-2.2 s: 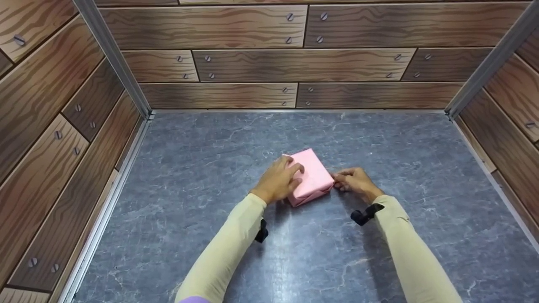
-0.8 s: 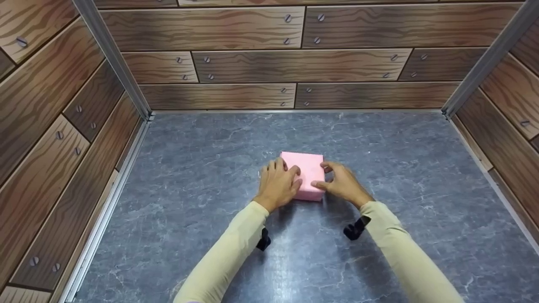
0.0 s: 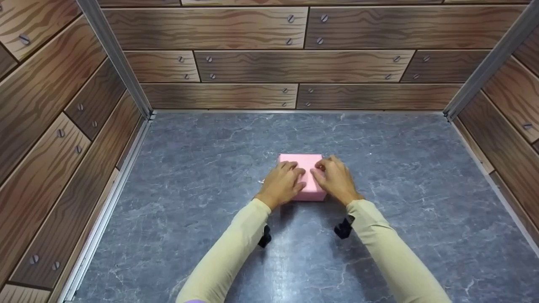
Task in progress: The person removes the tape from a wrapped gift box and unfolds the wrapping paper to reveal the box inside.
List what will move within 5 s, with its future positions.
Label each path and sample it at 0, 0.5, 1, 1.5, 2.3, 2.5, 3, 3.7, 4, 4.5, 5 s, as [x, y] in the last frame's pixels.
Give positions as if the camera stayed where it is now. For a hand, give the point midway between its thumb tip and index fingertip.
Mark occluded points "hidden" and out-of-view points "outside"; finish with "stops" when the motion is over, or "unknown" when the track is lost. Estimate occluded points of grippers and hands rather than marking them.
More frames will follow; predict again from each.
clear tape strip: hidden hidden hidden hidden [323, 169] [325, 170] [330, 170] [334, 170] [343, 171] [346, 171] hidden
left hand: [311, 180] [311, 180] [310, 180] [311, 180] [311, 181] [311, 180] [311, 181] [311, 181] [310, 181] [310, 181] [295, 176]
right hand: [320, 172] [319, 172] [320, 171] [319, 171] [331, 170] [334, 170] [341, 170] [349, 175] [352, 174] [359, 176] [342, 181]

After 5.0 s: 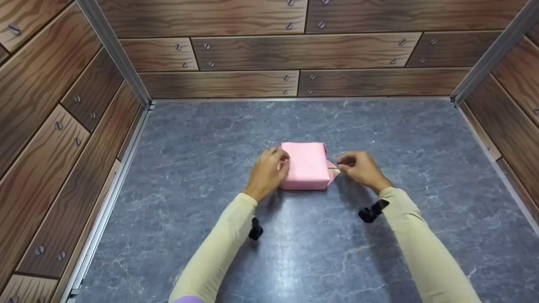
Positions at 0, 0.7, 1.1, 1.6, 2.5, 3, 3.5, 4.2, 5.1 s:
pink and cream wrapping paper: [306, 166] [303, 166] [304, 167] [308, 193] [307, 201] [308, 197] stops
left hand: [296, 165] [285, 174] [281, 181] [282, 188] [290, 173] [289, 157] [284, 152] [280, 159] [284, 165]
right hand: [344, 169] [335, 176] [341, 177] [340, 182] [336, 173] [333, 159] [333, 155] [332, 162] [331, 168]

